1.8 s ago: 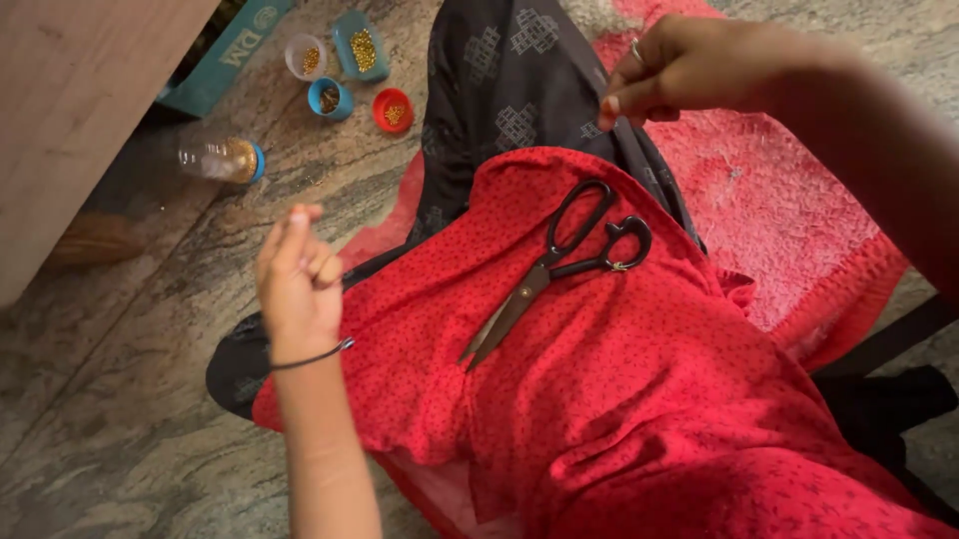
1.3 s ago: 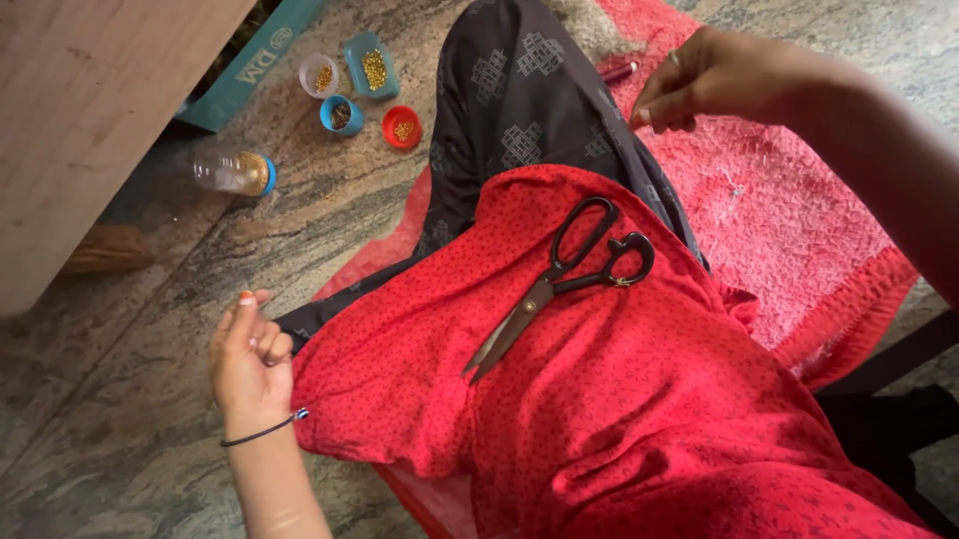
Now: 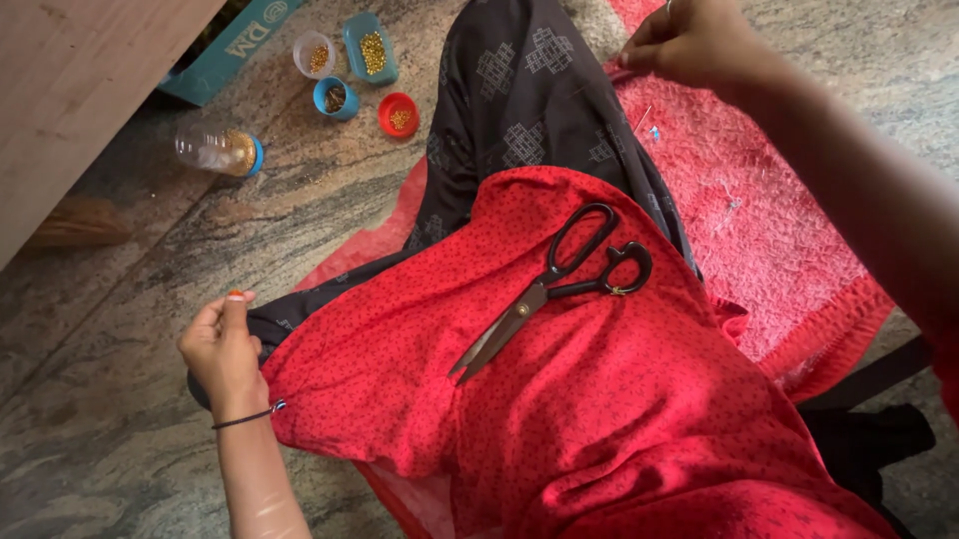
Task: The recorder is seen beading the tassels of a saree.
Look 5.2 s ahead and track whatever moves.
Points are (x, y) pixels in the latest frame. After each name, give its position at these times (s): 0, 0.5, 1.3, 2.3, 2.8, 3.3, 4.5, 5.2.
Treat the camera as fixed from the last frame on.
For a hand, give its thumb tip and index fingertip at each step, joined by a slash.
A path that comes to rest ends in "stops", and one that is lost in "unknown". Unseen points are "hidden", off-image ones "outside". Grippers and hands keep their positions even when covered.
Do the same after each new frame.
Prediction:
thin maroon thread: (435, 177) (451, 197) (489, 164) (486, 162) (434, 163) (427, 195) (347, 230) (424, 182)
left hand: (235, 295)/(249, 298) (304, 307)/(311, 308) (373, 257)/(369, 256) (467, 180)/(471, 144) (415, 170)/(419, 162) (267, 151)/(295, 162) (176, 345)/(130, 340) (368, 218)/(368, 231)
right hand: (622, 62)/(623, 61) (597, 85)/(600, 79) (610, 65)/(608, 69) (505, 155)/(499, 161) (455, 184)/(444, 180) (492, 205)/(475, 226) (522, 112)/(512, 119) (478, 150)/(472, 159)

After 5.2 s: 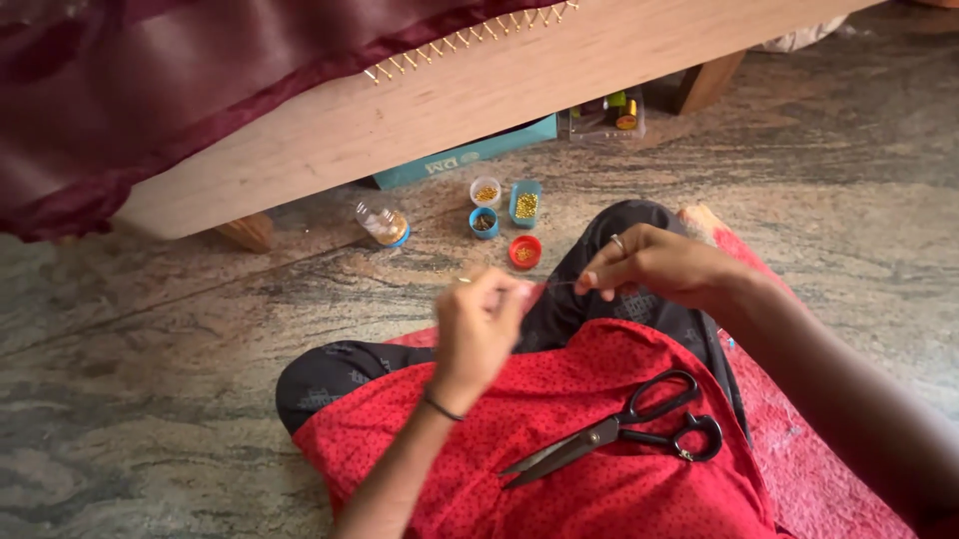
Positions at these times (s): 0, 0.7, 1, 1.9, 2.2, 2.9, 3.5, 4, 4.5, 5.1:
thin maroon thread: (556, 283) (403, 256) (486, 220) (558, 253) (509, 225) (598, 218) (574, 223) (610, 242) (607, 223) (592, 226)
left hand: (520, 282)/(512, 291) (21, 306)/(27, 318) (341, 208)/(342, 198) (76, 335)/(85, 349) (344, 239)/(350, 233) (280, 246)/(285, 244) (551, 215)/(556, 236) (185, 284)/(193, 278) (89, 342)/(93, 328) (566, 225)/(577, 238)
right hand: (595, 284)/(584, 289) (716, 222)/(701, 224) (618, 225)/(610, 230) (719, 206)/(710, 214) (649, 219)/(638, 224) (680, 206)/(673, 214) (599, 218)/(593, 230) (718, 234)/(705, 240) (705, 199)/(694, 204) (615, 211)/(608, 219)

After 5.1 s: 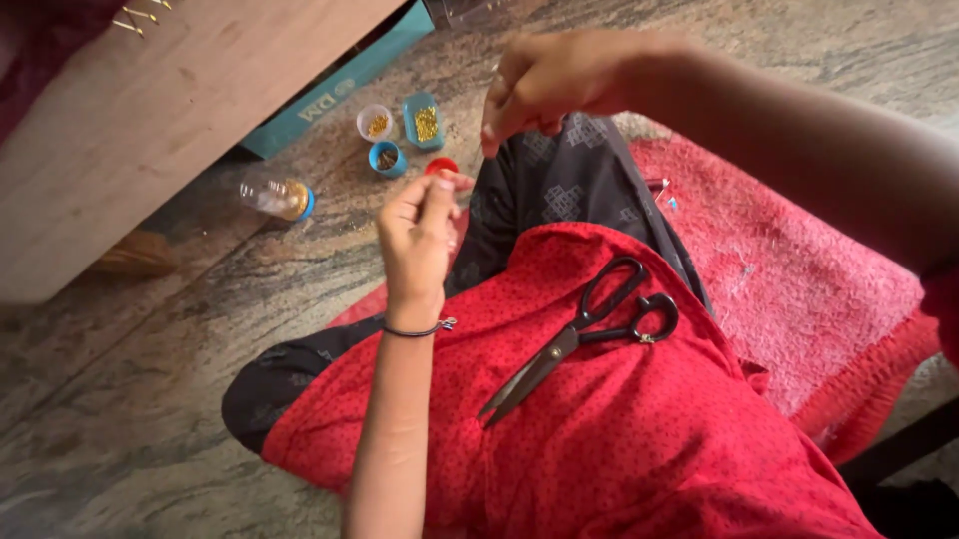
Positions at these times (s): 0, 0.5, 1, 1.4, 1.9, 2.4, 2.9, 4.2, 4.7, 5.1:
black-handled scissors: (566, 340) (566, 340) (566, 340) (566, 340) (566, 340) (611, 316) (641, 221) (652, 236) (631, 232) (625, 324)
thin maroon thread: (474, 168) (483, 156) (424, 154) (456, 233) (481, 194) (518, 181) (508, 188) (521, 187) (487, 211) hidden
left hand: (444, 178)/(466, 186) (492, 165)/(501, 149) (245, 220)/(260, 215) (292, 345)/(306, 343) (304, 348)/(309, 348) (275, 370)/(283, 380) (273, 370)/(285, 379) (270, 374)/(281, 387) (265, 377)/(276, 382) (262, 369)/(274, 379)
right hand: (490, 141)/(489, 152) (486, 141)/(480, 149) (560, 108)/(552, 115) (591, 128)/(590, 127) (595, 269)/(572, 258) (670, 317)/(644, 287) (687, 265)/(704, 285) (698, 281)/(709, 308) (664, 266)/(695, 288) (698, 367)/(684, 332)

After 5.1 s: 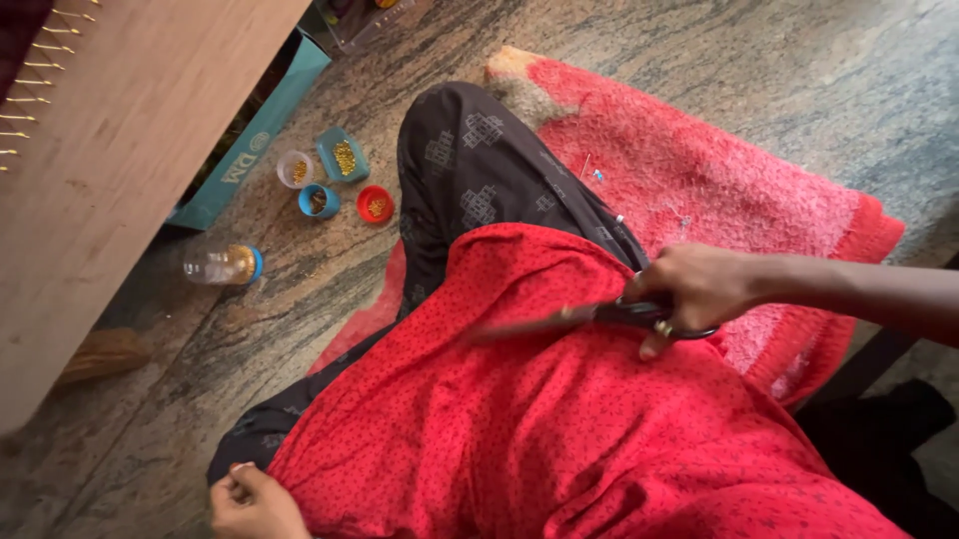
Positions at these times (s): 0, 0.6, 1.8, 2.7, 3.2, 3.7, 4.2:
black-handled scissors: (587, 313) (588, 335) stops
thin maroon thread: hidden hidden (347, 304) (340, 316) (313, 346) (323, 359) (322, 379)
left hand: (238, 468)/(254, 473) (277, 420)/(263, 419) (348, 326)/(337, 326) (308, 367)/(303, 366) (294, 373)/(276, 355) (302, 370)/(273, 385) (310, 401)/(289, 387)
right hand: (647, 354)/(629, 319) (584, 120)/(588, 120) (376, 309)/(386, 265) (386, 264)/(396, 232) (362, 317)/(370, 290) (352, 340)/(358, 313) (345, 356)/(343, 329)

